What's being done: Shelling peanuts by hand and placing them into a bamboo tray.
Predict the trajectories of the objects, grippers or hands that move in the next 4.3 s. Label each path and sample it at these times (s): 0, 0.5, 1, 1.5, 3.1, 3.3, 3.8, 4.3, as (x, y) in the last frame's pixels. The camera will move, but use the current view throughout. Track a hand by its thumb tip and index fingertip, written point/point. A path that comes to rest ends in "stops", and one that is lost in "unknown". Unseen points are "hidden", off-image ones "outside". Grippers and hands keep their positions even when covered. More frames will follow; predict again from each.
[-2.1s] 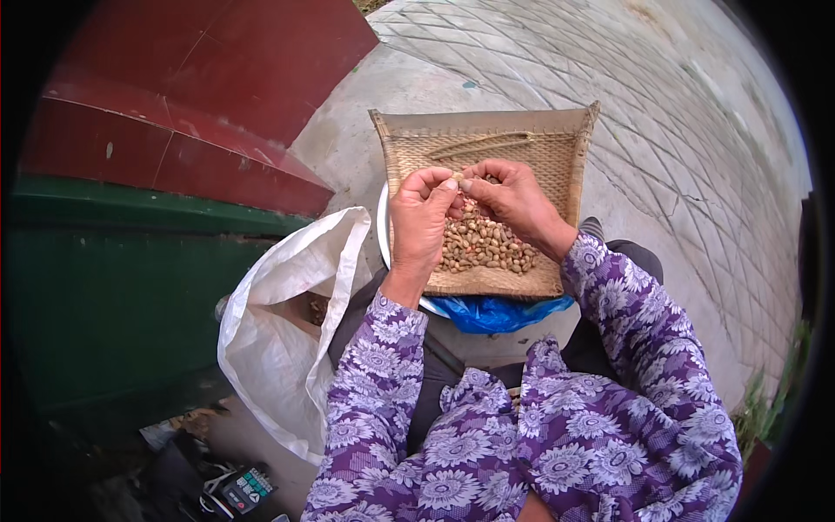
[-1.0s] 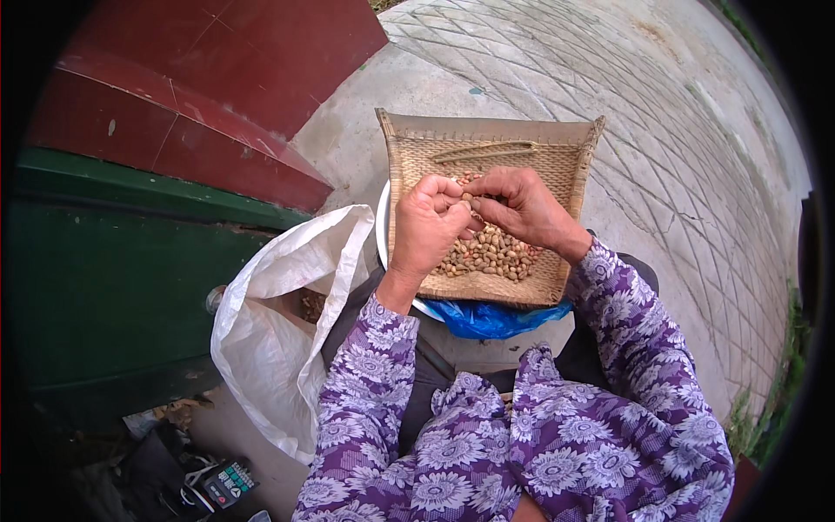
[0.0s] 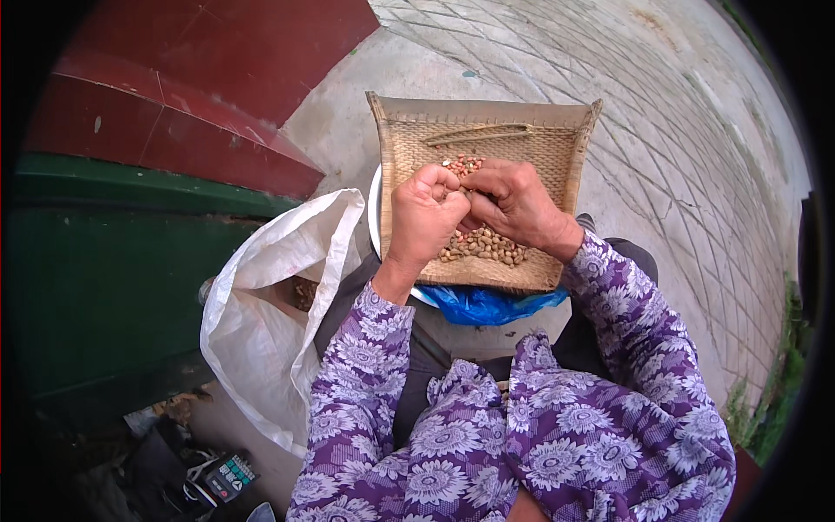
peanut pod: (463, 191) (469, 196) (469, 201) (472, 199) (486, 153) (401, 180) hidden hidden
left hand: (461, 192)/(462, 187) (471, 200)/(470, 196) (463, 196)/(462, 192) (469, 198)/(470, 192) (513, 215)/(512, 218) (509, 257)/(509, 251) (501, 251)/(511, 230) (449, 196)/(442, 192)
right hand: (472, 200)/(476, 197) (478, 203)/(474, 198) (477, 203)/(471, 198) (479, 204)/(479, 201) (493, 152)/(488, 156) (415, 176)/(406, 180) (313, 258)/(316, 254) (518, 201)/(518, 203)

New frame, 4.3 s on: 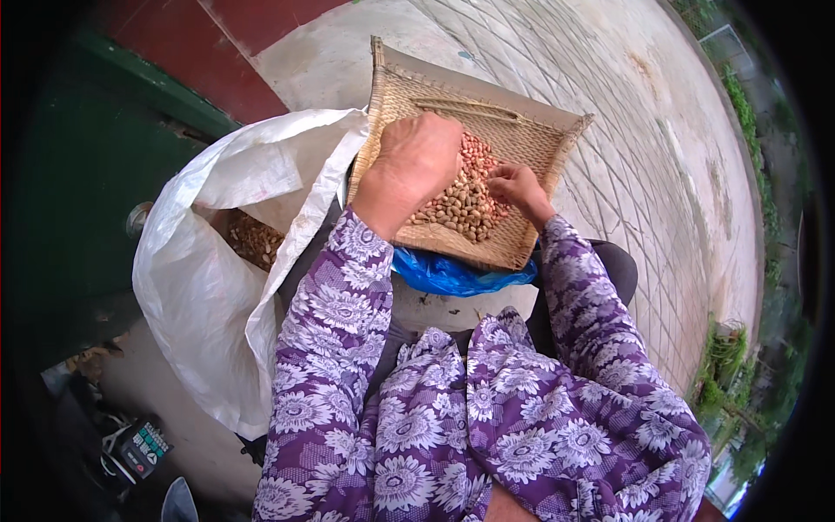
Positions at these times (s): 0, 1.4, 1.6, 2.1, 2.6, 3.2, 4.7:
peanut pod: hidden (490, 147) (483, 142) (484, 145) (484, 161) (483, 174) (479, 171)
left hand: (449, 155)/(440, 150) (486, 136)/(479, 134) (477, 132)/(476, 133) (480, 140)/(477, 135) (479, 163)/(476, 152) (476, 178)/(478, 168) (473, 175)/(480, 166)
right hand: (491, 182)/(489, 184) (490, 152)/(489, 146) (493, 152)/(479, 147) (492, 150)/(479, 150) (492, 167)/(485, 168) (495, 185)/(481, 169) (492, 179)/(486, 173)

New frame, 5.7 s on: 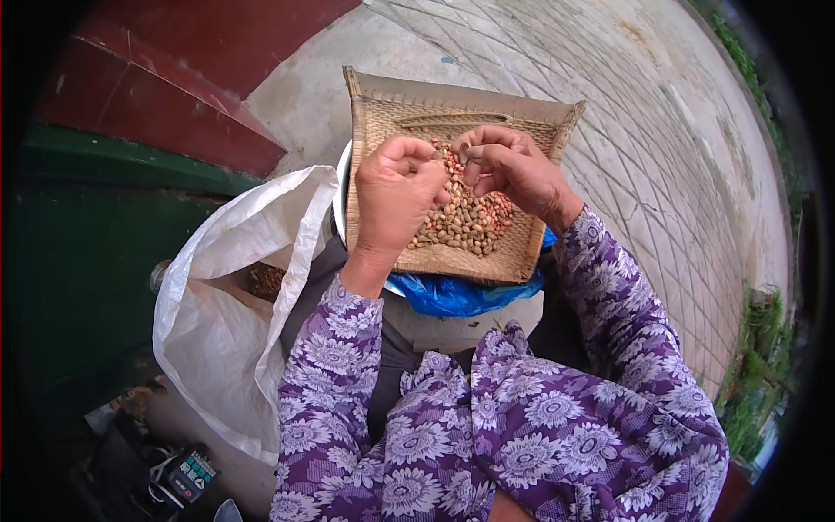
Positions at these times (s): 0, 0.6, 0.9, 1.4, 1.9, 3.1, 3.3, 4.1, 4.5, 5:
peanut pod: hidden hidden hidden hidden (459, 185) (436, 191) (438, 195) (407, 168) (470, 177) (494, 170)
left hand: (440, 162)/(437, 155) (444, 145)/(443, 147) (442, 148)/(443, 151) (445, 165)/(445, 172) (451, 185)/(449, 179) (437, 190)/(436, 186) (438, 194)/(437, 190) (400, 164)/(397, 158) (469, 175)/(469, 167) (367, 197)/(369, 199)
right hand: (472, 147)/(459, 150) (474, 204)/(478, 202) (495, 226)/(496, 225) (476, 212)/(480, 211) (465, 194)/(461, 198) (447, 203)/(442, 194) (447, 203)/(448, 199) (455, 161)/(449, 157) (460, 141)/(446, 164) (492, 140)/(477, 162)

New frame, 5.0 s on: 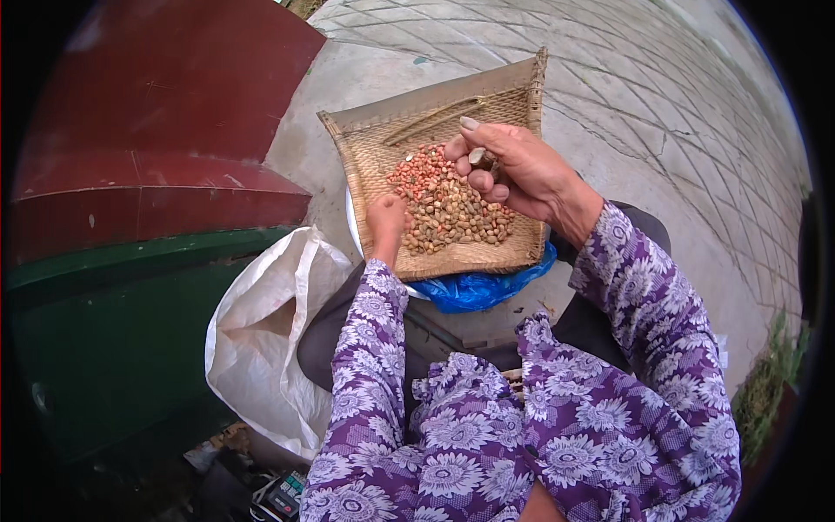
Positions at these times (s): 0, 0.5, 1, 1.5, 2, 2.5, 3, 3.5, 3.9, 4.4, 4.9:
peanut pod: (479, 157) (481, 175) hidden hidden hidden hidden hidden hidden hidden hidden hidden
peanut pod: hidden hidden (432, 174) (429, 166) (432, 172) (449, 178) (455, 188) (454, 194) (450, 189) (452, 190) (444, 175)
left hand: (402, 200)/(404, 201) (408, 202)/(410, 208) (431, 175)/(424, 173) (424, 174)/(425, 165) (422, 174)/(423, 167) (442, 175)/(445, 165) (447, 185)/(447, 176) (445, 192)/(446, 190) (449, 192)/(449, 188) (446, 189)/(446, 183) (440, 176)/(440, 180)
right hand: (465, 126)/(459, 154) (474, 138)/(453, 173) (448, 180)/(452, 178) (433, 167)/(436, 170) (439, 169)/(437, 177) (455, 176)/(458, 182) (462, 189)/(468, 194) (459, 194)/(463, 193) (456, 195)/(464, 197) (455, 191)/(467, 191) (455, 180)/(459, 183)

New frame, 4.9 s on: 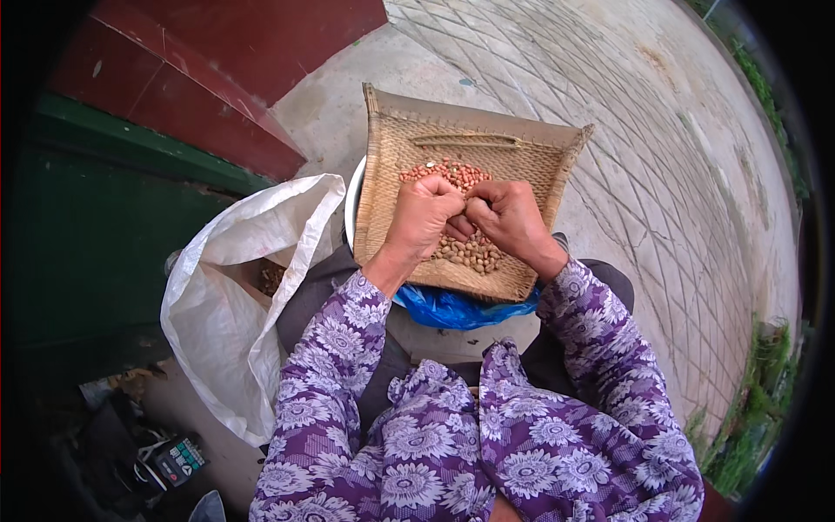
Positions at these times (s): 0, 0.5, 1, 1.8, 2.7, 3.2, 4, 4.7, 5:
peanut pod: (466, 198) (469, 195) (490, 165) hidden hidden hidden hidden hidden hidden
left hand: (462, 198)/(461, 201) (454, 188)/(452, 188) (449, 190)/(448, 192) (444, 194)/(449, 183) (444, 187)/(441, 177) (447, 177)/(448, 171) (427, 177)/(424, 168) (434, 161)/(433, 161) (390, 231)/(389, 231)
right hand: (475, 205)/(475, 210) (482, 193)/(473, 201) (492, 169)/(489, 172) (465, 185)/(463, 193) (457, 194)/(452, 189) (463, 178)/(458, 178) (475, 176)/(477, 178) (482, 153)/(473, 169) (493, 160)/(482, 180)

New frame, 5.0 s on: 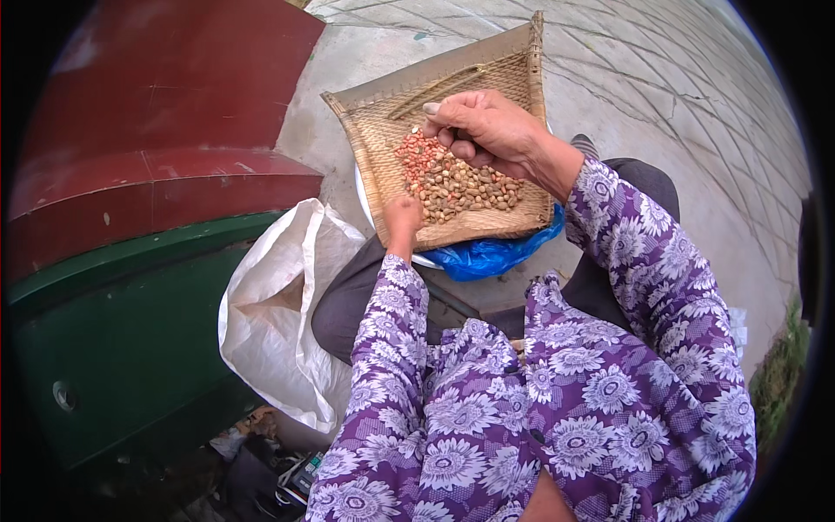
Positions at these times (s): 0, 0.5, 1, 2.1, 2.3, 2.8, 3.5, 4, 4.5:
peanut pod: hidden hidden hidden (418, 152) (421, 155) (432, 163) (436, 159) (420, 157) (472, 140)
left hand: (419, 204)/(418, 204) (426, 221)/(425, 218) (420, 188)/(420, 184) (412, 154)/(409, 148) (421, 159)/(416, 152) (429, 160)/(425, 159) (435, 156)/(433, 159) (416, 157)/(414, 154) (407, 151)/(409, 152)
right hand: (430, 108)/(433, 133) (428, 124)/(437, 153) (430, 129)/(430, 147) (429, 155)/(424, 150) (434, 163)/(430, 157) (441, 167)/(449, 164) (445, 161)/(448, 160) (444, 138)/(448, 151) (443, 113)/(443, 133)

